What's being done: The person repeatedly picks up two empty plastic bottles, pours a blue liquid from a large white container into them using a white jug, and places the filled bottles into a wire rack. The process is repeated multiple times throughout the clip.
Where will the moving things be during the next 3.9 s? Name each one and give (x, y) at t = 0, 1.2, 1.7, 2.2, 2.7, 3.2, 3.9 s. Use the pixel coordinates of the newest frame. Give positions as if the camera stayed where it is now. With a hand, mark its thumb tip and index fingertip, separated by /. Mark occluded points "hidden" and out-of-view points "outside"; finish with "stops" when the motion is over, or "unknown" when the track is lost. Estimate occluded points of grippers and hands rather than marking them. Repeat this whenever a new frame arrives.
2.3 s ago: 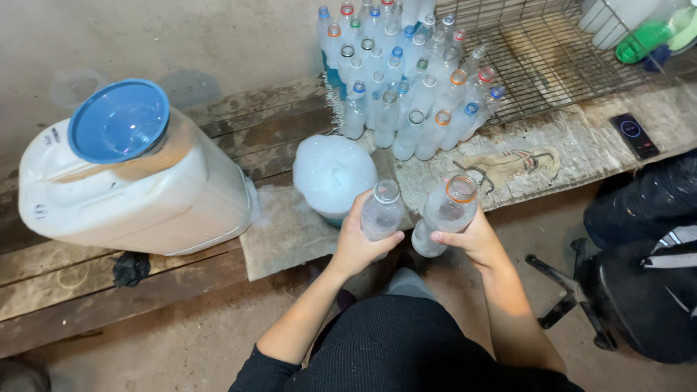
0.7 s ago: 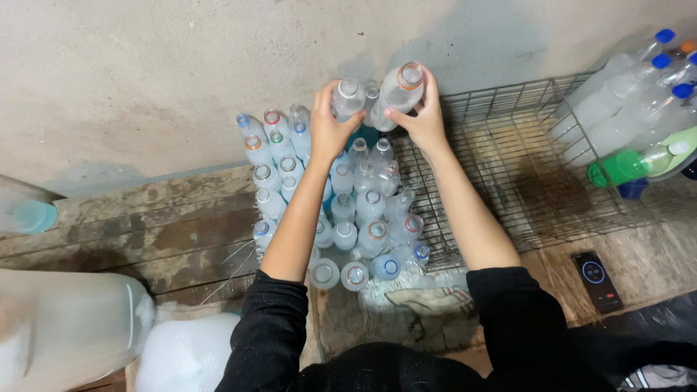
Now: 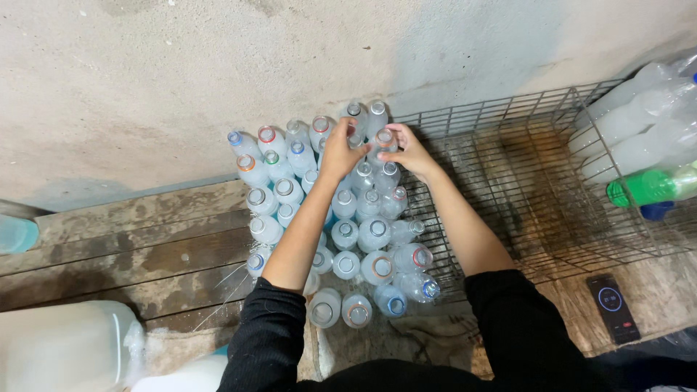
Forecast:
clear bottle with pale neck ring: (353, 135) hidden (340, 149) stops
clear bottle with black neck ring: (354, 113) (377, 89) (405, 325) (371, 377) (369, 363) (365, 353) outside
clear bottle with white neck ring: (377, 115) (410, 96) (460, 342) (403, 390) (399, 372) (396, 351) outside
left hand: (371, 149)/(357, 123) (405, 91)/(380, 71) outside/(440, 349) outside/(383, 382) outside/(379, 367) outside/(365, 351) outside
right hand: (377, 159)/(387, 124) (405, 86)/(411, 59) (468, 334)/(463, 292) (406, 389)/(401, 365) (390, 387)/(391, 357) (378, 372)/(385, 337) outside

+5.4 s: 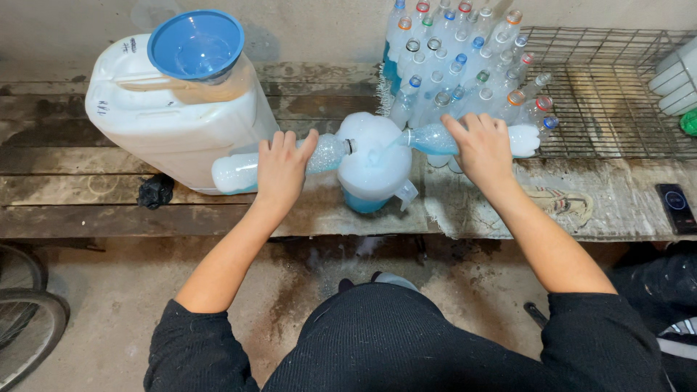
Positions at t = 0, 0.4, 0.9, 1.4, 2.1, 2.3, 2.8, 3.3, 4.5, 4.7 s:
clear bottle with black neck ring: (281, 163) (281, 159) (280, 152) (277, 146) (273, 139) (274, 133) (274, 123) (275, 114) (305, 150) (316, 165)
clear bottle with white neck ring: (474, 139) (480, 137) (484, 133) (489, 124) (492, 115) (491, 111) (489, 102) (482, 100) (455, 135) (469, 164)
left hand: (297, 151)/(311, 135) (302, 143)/(316, 133) (304, 138)/(317, 129) (303, 134)/(316, 125) (305, 129)/(318, 119) (308, 126)/(319, 116) (308, 129)/(327, 110) (312, 125)/(335, 106) (313, 170)/(313, 120) (336, 191)/(314, 139)
right hand: (463, 144)/(447, 119) (468, 137)/(451, 117) (471, 131)/(453, 114) (472, 116)/(458, 110) (469, 105)/(454, 102) (465, 104)/(452, 102) (470, 101)/(447, 93) (465, 100)/(438, 93) (436, 158)/(452, 118) (442, 180)/(463, 143)

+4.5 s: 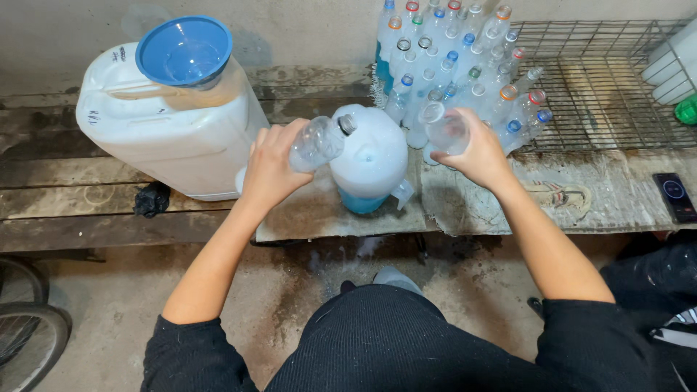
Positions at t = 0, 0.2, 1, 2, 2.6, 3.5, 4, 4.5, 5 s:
clear bottle with black neck ring: (298, 152) (310, 168) (425, 224) (540, 130) outside outside (483, 18) (479, 16) (476, 13)
clear bottle with white neck ring: (449, 133) (463, 161) (517, 213) (616, 161) (620, 17) outside (505, 18) (502, 13) (499, 8)
clear bottle with blue neck ring: hidden hidden hidden (439, 30) (439, 30) (439, 30) (439, 30) (429, 31) (419, 32)
left hand: (308, 173)/(306, 123) (331, 193)/(307, 141) (442, 255)/(425, 203) (573, 144)/(521, 105) outside outside (482, 33)/(475, 8) (448, 11)/(442, 8) (430, 48)/(426, 33)
right hand: (431, 156)/(444, 116) (437, 178)/(457, 141) (490, 219)/(512, 190) (617, 163)/(615, 139) (601, 33)/outside (512, 7)/outside (496, 23)/(507, 12) (480, 5)/outside (452, 44)/(451, 27)

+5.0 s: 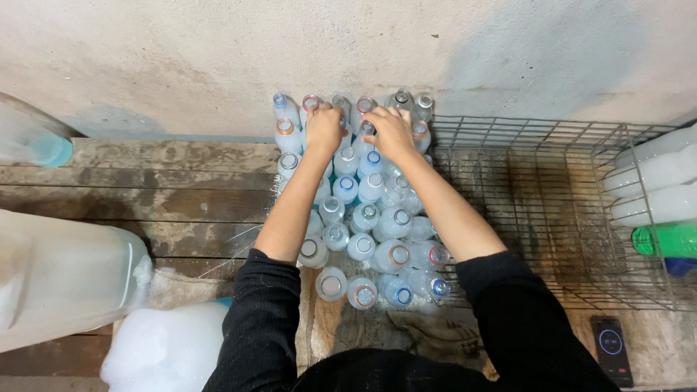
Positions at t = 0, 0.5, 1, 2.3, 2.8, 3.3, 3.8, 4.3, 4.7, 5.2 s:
clear bottle with blue neck ring: (326, 122) (346, 117) (401, 333) (371, 363) (347, 378) outside outside outside outside outside
clear bottle with gray neck: (367, 136) (378, 115) (447, 284) (393, 342) (377, 362) outside (268, 379) (298, 361) (298, 349) (301, 344)
left hand: (345, 133)/(341, 117) (358, 98)/(354, 78) (419, 256)/(419, 229) (385, 366)/(374, 331) (370, 383)/(351, 350) outside outside (102, 384)/(72, 355) (89, 377)/(63, 359) (66, 357)/(64, 351)
right hand: (364, 141)/(362, 121) (368, 99)/(373, 71) (435, 233)/(445, 189) (374, 363)/(383, 323) (360, 378)/(373, 338) outside/(300, 391) (282, 372)/(271, 353) (312, 346)/(282, 330) (316, 331)/(281, 320) (321, 325)/(281, 317)

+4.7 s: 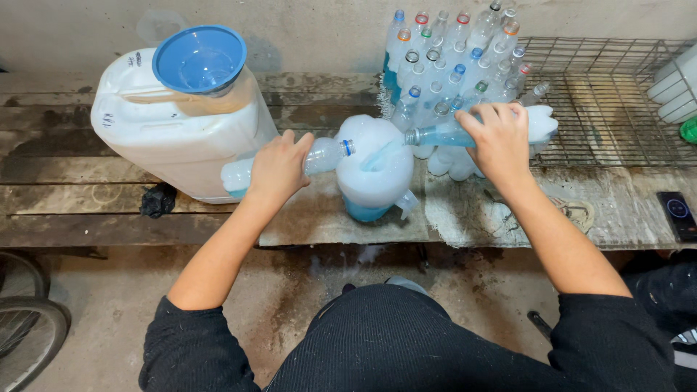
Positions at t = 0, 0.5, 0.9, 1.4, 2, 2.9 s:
clear bottle with blue neck ring: (286, 164) (282, 160) (282, 154) (279, 151) (278, 146) (287, 161)
clear bottle with gray neck: (482, 128) (486, 123) (491, 120) (492, 118) (494, 112) (475, 133)
left hand: (304, 183)/(301, 152) (296, 158)/(302, 145) (296, 150)/(308, 133) (296, 143)/(307, 129) (298, 135)/(309, 123) (303, 156)/(310, 147)
right hand: (475, 144)/(463, 115) (479, 138)/(465, 111) (483, 128)/(468, 108) (486, 116)/(466, 105) (486, 104)/(468, 101) (464, 128)/(451, 125)

